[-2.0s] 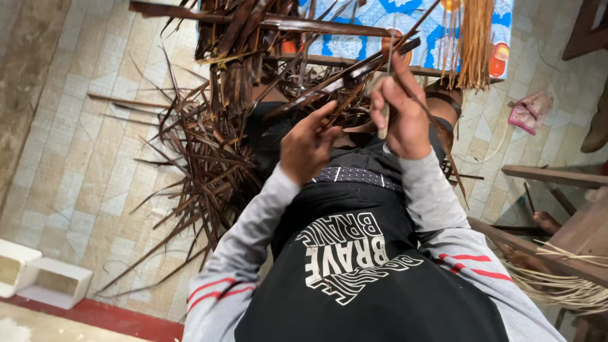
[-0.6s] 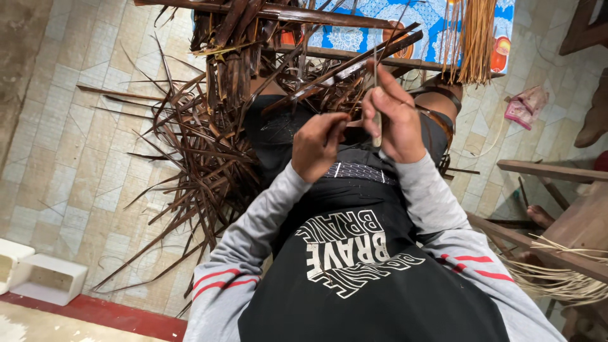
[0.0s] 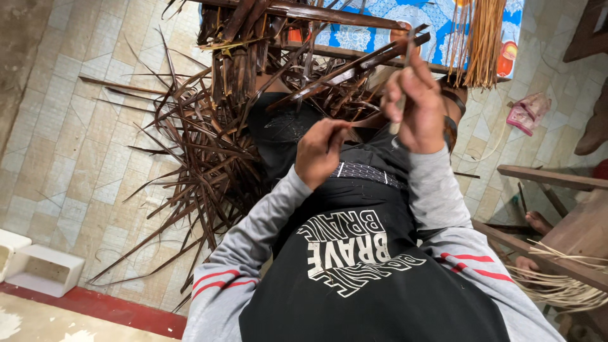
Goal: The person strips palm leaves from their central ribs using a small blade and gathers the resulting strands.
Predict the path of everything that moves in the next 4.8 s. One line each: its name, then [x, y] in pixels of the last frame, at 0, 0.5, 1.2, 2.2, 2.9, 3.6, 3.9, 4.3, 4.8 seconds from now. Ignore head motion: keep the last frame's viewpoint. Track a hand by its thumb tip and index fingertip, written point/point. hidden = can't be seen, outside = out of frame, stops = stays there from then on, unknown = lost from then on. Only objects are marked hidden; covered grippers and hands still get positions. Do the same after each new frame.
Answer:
small knife with pale handle: [403, 84] [354, 125] [413, 70] [377, 103] [370, 113] [420, 64] [388, 99] [405, 89] [382, 100]
thin tan palm rib: [378, 85] [360, 78] [361, 82] [364, 87] [372, 88] [386, 86] [375, 86] [373, 94] [372, 88]
left hand: [346, 132]/[348, 128] [334, 113]/[337, 110] [316, 122]/[315, 122] [337, 118]/[345, 117] [346, 123]/[350, 130] [338, 139]/[340, 142] [348, 119]/[351, 120] [331, 134]/[334, 132] [336, 122]/[340, 118]
right hand: [402, 76]/[406, 41] [353, 122]/[347, 90] [415, 61]/[413, 27] [378, 101]/[370, 68] [368, 112]/[354, 85] [419, 56]/[407, 32] [388, 88]/[378, 59] [403, 79]/[389, 58] [377, 100]/[365, 78]

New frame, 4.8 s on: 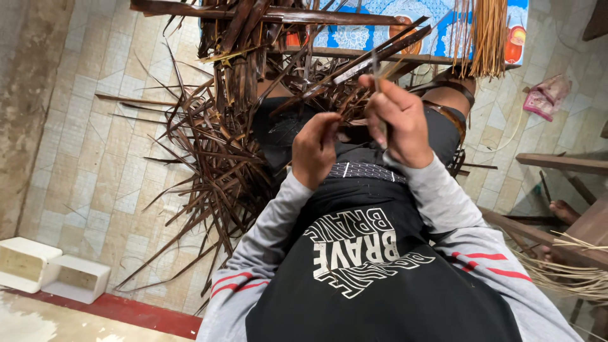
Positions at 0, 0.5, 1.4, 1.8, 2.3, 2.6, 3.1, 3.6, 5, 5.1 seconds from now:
small knife with pale handle: [379, 99] [368, 113] [409, 87] [379, 119] [399, 92] [484, 55] [397, 95] [356, 102] [333, 100] [335, 94]
thin tan palm rib: [369, 87] [356, 89] [376, 92] [383, 88] [383, 94] [373, 89] [373, 89] [379, 77] [355, 70] [356, 71]
left hand: [335, 123]/[339, 119] [315, 126]/[320, 122] [334, 129]/[339, 125] [348, 123]/[357, 116] [346, 128]/[353, 123] [313, 138]/[319, 134] [324, 126]/[333, 115] [330, 115]/[338, 107] [324, 110]/[327, 98] [325, 111]/[328, 99]
right hand: [374, 99]/[360, 78] [367, 119]/[360, 83] [410, 83]/[400, 56] [374, 112]/[362, 89] [397, 92]/[383, 73] [491, 41]/[481, 11] [391, 96]/[390, 67] [359, 113]/[349, 82] [337, 119]/[331, 92] [340, 112]/[335, 89]

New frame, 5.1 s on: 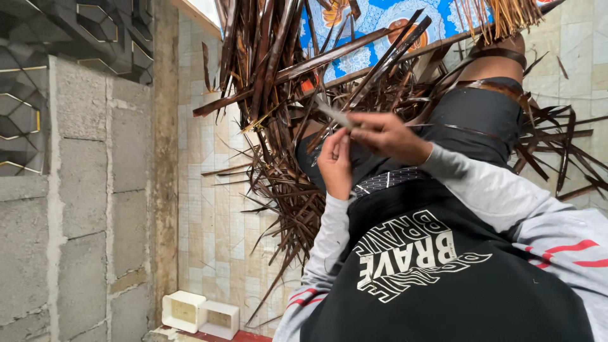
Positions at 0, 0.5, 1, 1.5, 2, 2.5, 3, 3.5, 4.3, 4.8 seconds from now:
small knife with pale handle: [344, 121] [346, 127] [359, 109] [406, 74] [377, 104] [361, 153] [361, 147] [447, 115] [551, 217] [535, 218]
thin tan palm rib: [357, 93] [362, 98] [356, 95] [369, 107] [363, 117] [364, 108] [360, 110] [342, 120] [323, 103] [330, 99]
left hand: [345, 135]/[344, 125] [350, 143]/[347, 133] [353, 144]/[351, 130] [356, 156]/[357, 147] [354, 159]/[350, 150] [356, 154]/[354, 146] [350, 160]/[352, 151] [335, 160]/[338, 152] [326, 148]/[327, 138] [333, 147]/[334, 138]
right hand: [353, 134]/[343, 116] [358, 137]/[345, 119] [359, 113]/[349, 106] [398, 50]/[402, 70] [374, 101]/[366, 94] [372, 166]/[352, 136] [367, 162]/[352, 134] [456, 129]/[451, 103] [565, 229]/[532, 220] [539, 225]/[524, 219]

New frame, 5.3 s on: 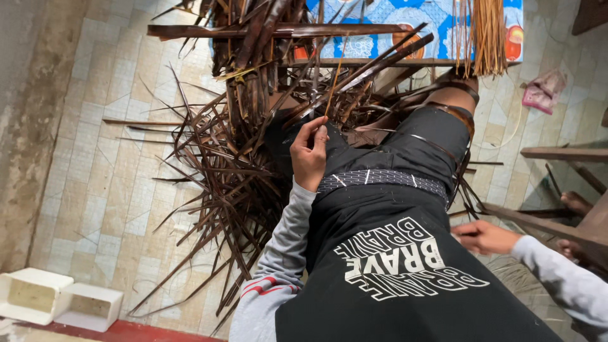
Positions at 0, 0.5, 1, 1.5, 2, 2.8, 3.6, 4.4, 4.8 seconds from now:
small knife with pale handle: [456, 229] [459, 227] [462, 226] [426, 115] [410, 78] [350, 122] [356, 133] [383, 95] [403, 83]
thin tan palm rib: [335, 80] [335, 76] [335, 77] [348, 82] [375, 82] [369, 92] [377, 93] [356, 95] [418, 71]
left hand: [323, 128]/[326, 119] [323, 126]/[324, 116] [322, 126]/[323, 116] [331, 127]/[335, 111] [335, 135]/[339, 131] [340, 139]/[343, 139] [343, 137]/[349, 140] [313, 106]/[319, 107] [327, 60]/[339, 54]
right hand: [458, 240]/[444, 235] [453, 241]/[444, 240] [465, 232]/[455, 222] [422, 125]/[424, 104] [408, 69]/[405, 41] [357, 137]/[346, 128] [363, 146]/[345, 124] [384, 97]/[383, 80] [406, 85]/[410, 78]

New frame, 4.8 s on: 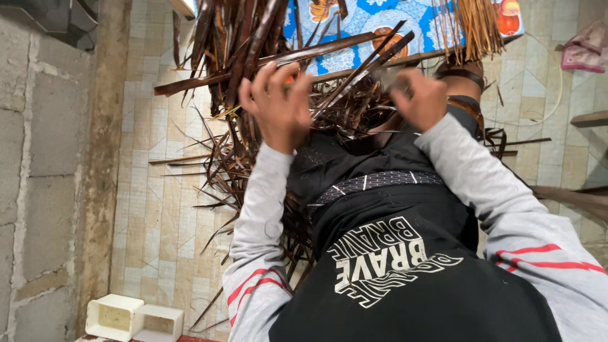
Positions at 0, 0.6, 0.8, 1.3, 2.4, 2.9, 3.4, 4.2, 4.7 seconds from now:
small knife with pale handle: [391, 82] [441, 15] [380, 34] [296, 112] [265, 105] [268, 90] [306, 106] [312, 107] [321, 98]
dark brown palm leaf: hidden [241, 29] [226, 28] [210, 48] [224, 69] [237, 76] [241, 88] [285, 78] [298, 74]
left hand: [300, 80]/[308, 74] [248, 53]/[244, 51] [236, 52]/[234, 51] [218, 78]/[218, 71] [230, 96]/[236, 93] [230, 131]/[240, 127] [266, 126]/[275, 124] [307, 161]/[314, 165] [309, 165]/[311, 161]
right hand: [395, 83]/[397, 76] [435, 5]/outside [370, 46]/[386, 45] [292, 105]/[284, 115] [263, 111]/[262, 108] [268, 96]/[263, 98] [314, 104]/[302, 130] [297, 99]/[278, 81] [308, 85]/[290, 68]

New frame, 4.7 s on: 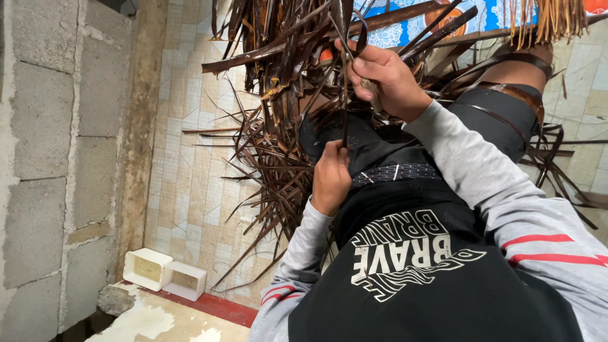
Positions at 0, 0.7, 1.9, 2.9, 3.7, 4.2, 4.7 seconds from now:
small knife with pale handle: [365, 81] [357, 92] [351, 92] [372, 80] [365, 80] [365, 85] [355, 95]
dark brown palm leaf: [342, 52] [346, 60] [338, 79] [363, 69] [350, 75] [350, 71] [345, 66]
left hand: [342, 150]/[345, 146] [342, 78]/[344, 82] [342, 104]/[342, 103] [357, 110]/[357, 113] [350, 107]/[345, 91] [345, 101]/[345, 104] [346, 105]/[346, 111]
right hand: [353, 65]/[335, 45] [351, 72]/[339, 72] [344, 88]/[332, 72] [365, 71]/[353, 55] [365, 79]/[346, 69] [367, 85]/[344, 69] [350, 87]/[347, 77]

